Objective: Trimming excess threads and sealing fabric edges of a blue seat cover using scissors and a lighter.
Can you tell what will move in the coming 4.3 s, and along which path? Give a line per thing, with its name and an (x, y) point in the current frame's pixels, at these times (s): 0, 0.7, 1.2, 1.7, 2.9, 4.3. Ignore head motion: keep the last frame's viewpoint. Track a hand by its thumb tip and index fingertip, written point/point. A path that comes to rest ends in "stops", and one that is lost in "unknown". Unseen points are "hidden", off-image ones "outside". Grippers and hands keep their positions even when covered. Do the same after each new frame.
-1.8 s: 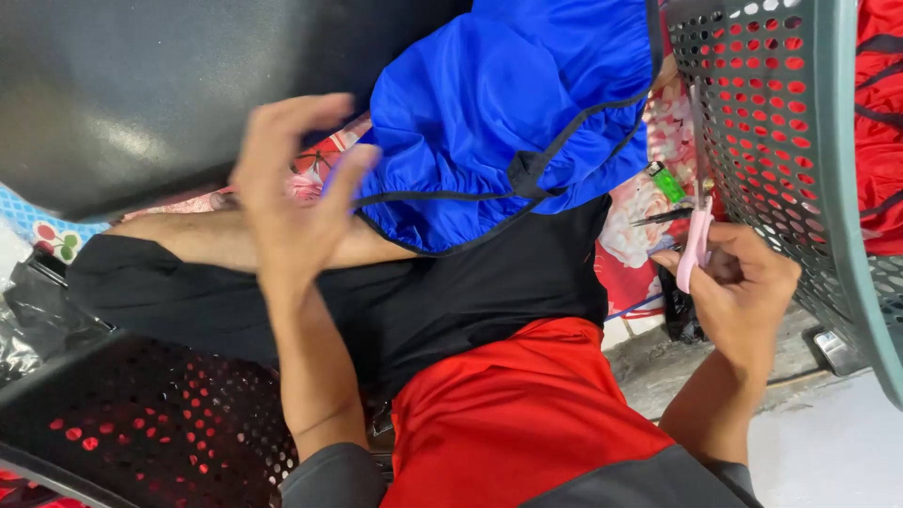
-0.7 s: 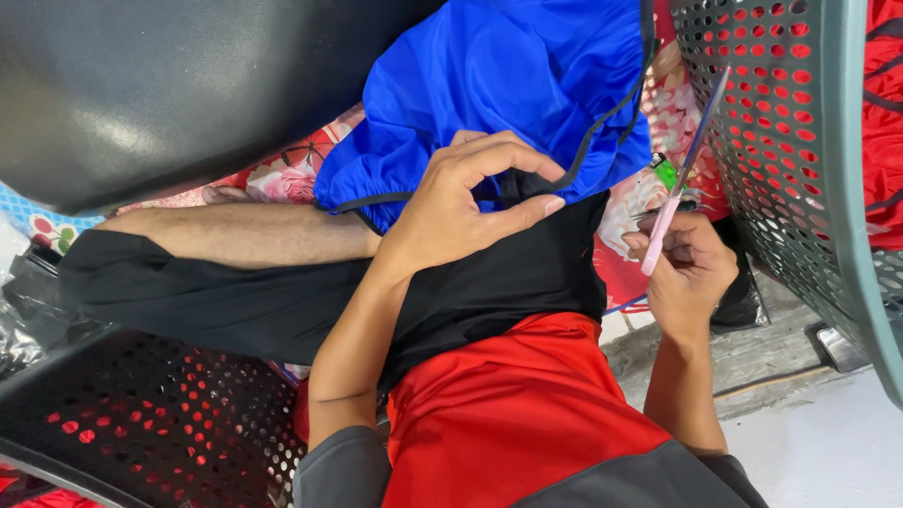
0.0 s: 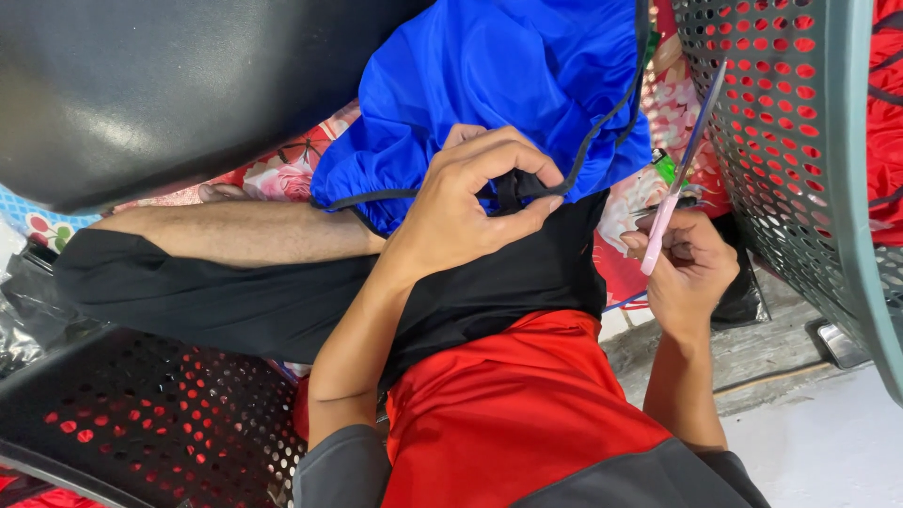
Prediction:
pink-handled scissors: (677, 188) (695, 186) (726, 180) (676, 135) (679, 105) (685, 99)
left hand: (550, 207)/(550, 185) (545, 207)/(555, 184) (553, 201)/(563, 160) (537, 186)/(539, 170) (554, 178)/(548, 152) (543, 170)/(539, 156)
right hand: (625, 237)/(652, 226) (632, 240)/(658, 229) (604, 200)/(649, 196) (569, 204)/(611, 181) (575, 174)/(608, 166) (584, 163)/(615, 153)

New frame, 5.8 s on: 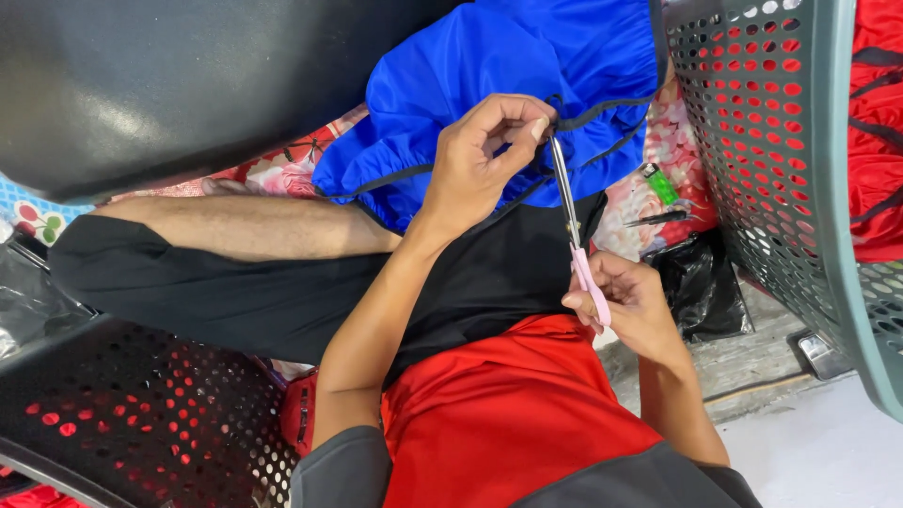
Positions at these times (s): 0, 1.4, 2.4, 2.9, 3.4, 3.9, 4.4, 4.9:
blue seat cover with black trim: (501, 99) (497, 99) (492, 118) (503, 92) (496, 99) (505, 101) (499, 113) (487, 114)
pink-handled scissors: (574, 233) (575, 218) (674, 193) (623, 211) hidden hidden hidden hidden
green lighter: (659, 185) (659, 185) (659, 185) (659, 185) (659, 185) (661, 179) (680, 212) (645, 201)
left hand: (540, 125)/(545, 120) (532, 141)/(533, 130) (230, 146)/(177, 112) (545, 159)/(544, 146) (536, 179)/(546, 175) (561, 187)/(562, 194) (570, 199)/(566, 207) (562, 228)/(543, 227)
right hand: (566, 297)/(576, 297) (564, 278)/(575, 277) (639, 246)/(649, 244) (615, 237)/(630, 229) (591, 240)/(599, 238) (648, 191)/(670, 177) (606, 231)/(620, 201) (578, 190)/(570, 215)

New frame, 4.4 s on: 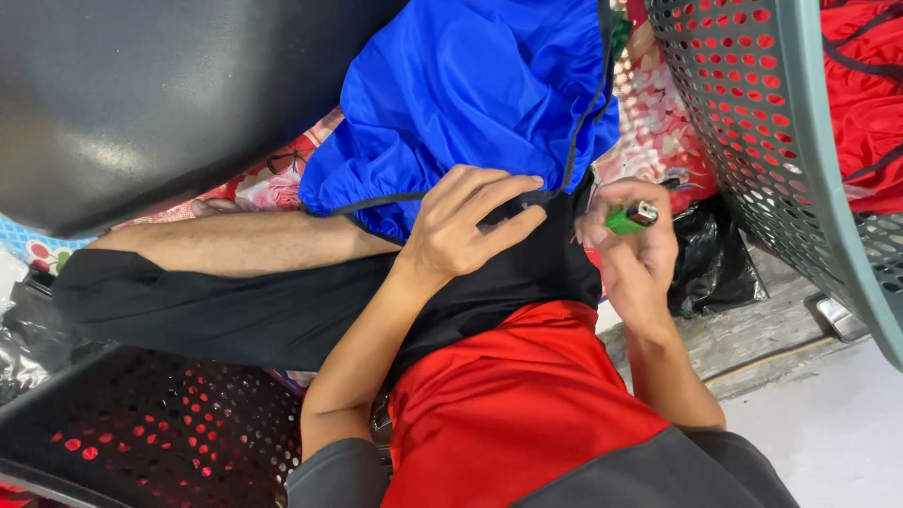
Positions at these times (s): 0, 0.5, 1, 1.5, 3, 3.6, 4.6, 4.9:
green lighter: (629, 219) (587, 214) (579, 203) (566, 230) (594, 216) (575, 227) (599, 210) (590, 203)
left hand: (540, 200)/(538, 208) (538, 228)/(520, 228) (525, 187)/(528, 191) (529, 190)/(539, 196) (535, 200)/(531, 190) (535, 191)/(543, 190) (540, 194)/(543, 188) (541, 195)/(541, 189)
right hand: (594, 222)/(607, 189) (560, 183)/(555, 209) (621, 179)/(574, 190) (593, 199)/(546, 233) (579, 191)/(573, 201) (600, 196)/(556, 225) (581, 198)/(573, 209) (558, 189)/(565, 203)

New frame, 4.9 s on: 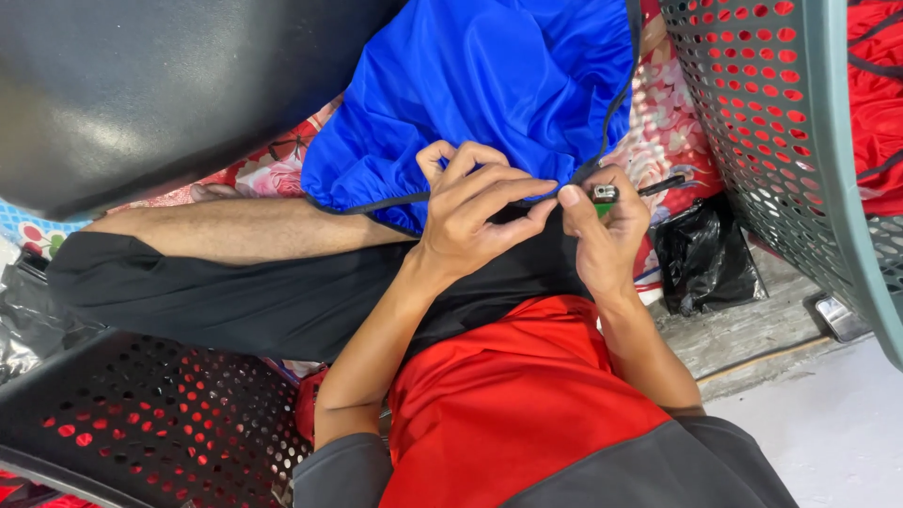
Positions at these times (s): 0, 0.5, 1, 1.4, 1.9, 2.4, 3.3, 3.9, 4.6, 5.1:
blue seat cover with black trim: (480, 106) (483, 103) (486, 105) (472, 105) (454, 133) (445, 140) (432, 187) (437, 167) (448, 159) (395, 144)
green lighter: (602, 200) (654, 182) (650, 159) stops
left hand: (555, 191)/(557, 184) (541, 189)/(548, 176) (545, 197)/(545, 176) (498, 195)/(503, 189) (404, 188)/(416, 201) (410, 218)/(408, 221) (306, 232)/(305, 212) (340, 230)/(321, 244) (294, 225)/(304, 268) (475, 204)/(417, 150)
right hand: (569, 186)/(575, 201) (681, 157)/(685, 147) (637, 151)/(656, 136) (560, 158)/(522, 116) (535, 181)/(542, 175) (550, 145)/(536, 136) (579, 98)/(577, 85) (661, 67)/(664, 112) (704, 121)/(724, 130) (529, 153)/(524, 127)

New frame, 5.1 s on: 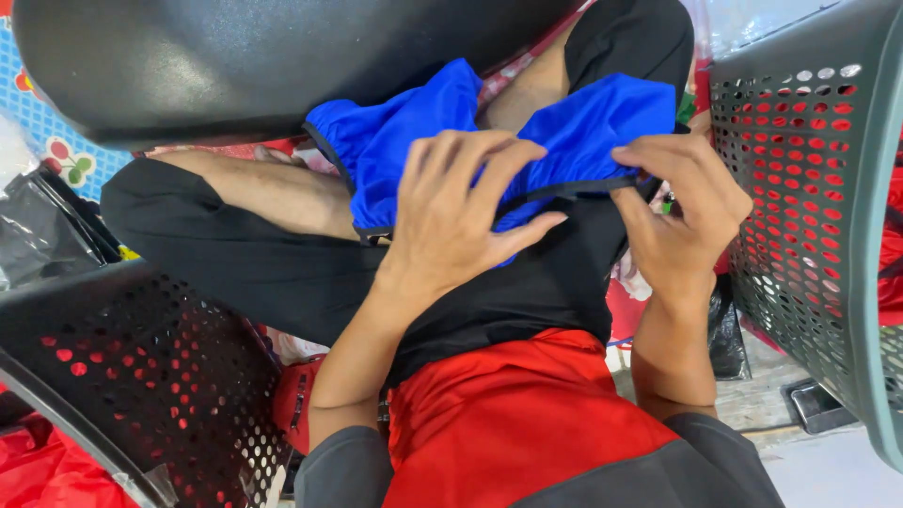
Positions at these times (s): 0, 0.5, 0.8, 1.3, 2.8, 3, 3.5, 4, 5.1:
blue seat cover with black trim: (494, 141) (526, 135) (528, 132) (496, 168) (493, 155) (484, 157) (465, 140) (474, 136) (511, 117)
left hand: (560, 208)/(535, 146) (415, 156)/(407, 155) (398, 161)/(387, 138) (388, 170)/(384, 189) (362, 179)/(355, 176) (440, 225)/(422, 243) (455, 136)/(478, 156) (243, 235)/(232, 261) (361, 211)/(331, 237)
right hand: (608, 179)/(621, 153) (675, 115)/(722, 151) (687, 135)/(713, 149) (703, 144)/(697, 156) (668, 178)/(667, 187) (657, 124)/(651, 181) (518, 176)/(559, 160) (624, 146)/(652, 168) (659, 149)/(666, 153)

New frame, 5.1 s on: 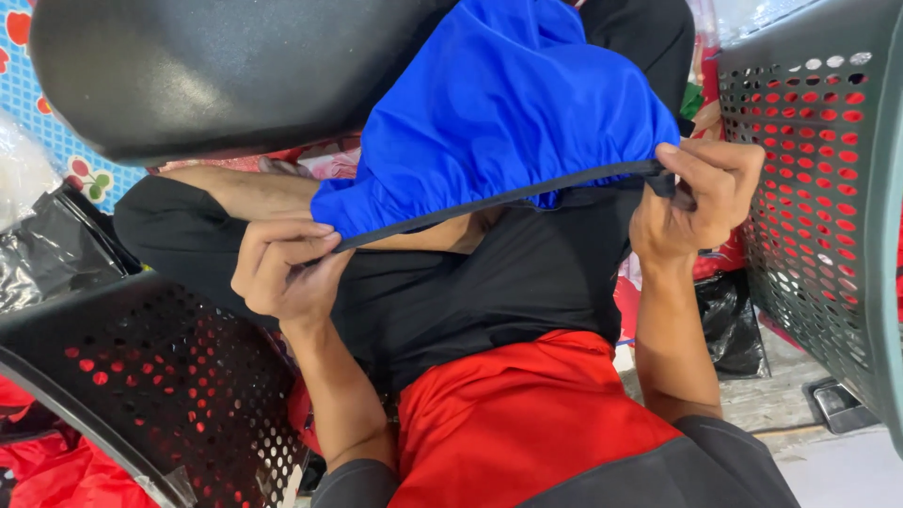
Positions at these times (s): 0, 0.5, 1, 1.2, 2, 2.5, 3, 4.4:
blue seat cover with black trim: (501, 120) (498, 131) (477, 138) (475, 138) (497, 126) (493, 122) (508, 114) (528, 120)
left hand: (356, 220)/(327, 248) (288, 240)/(295, 270) (377, 229)/(372, 205) (337, 202)/(336, 220) (355, 218)/(377, 215) (481, 290)/(447, 286) (591, 164)/(603, 158) (625, 204)/(625, 184)
right hand: (658, 144)/(664, 150) (698, 156)/(707, 146) (612, 184)/(605, 156) (625, 190)/(619, 184) (642, 125)/(650, 132) (642, 120)/(654, 143) (656, 134)/(677, 153) (667, 158)/(666, 166)

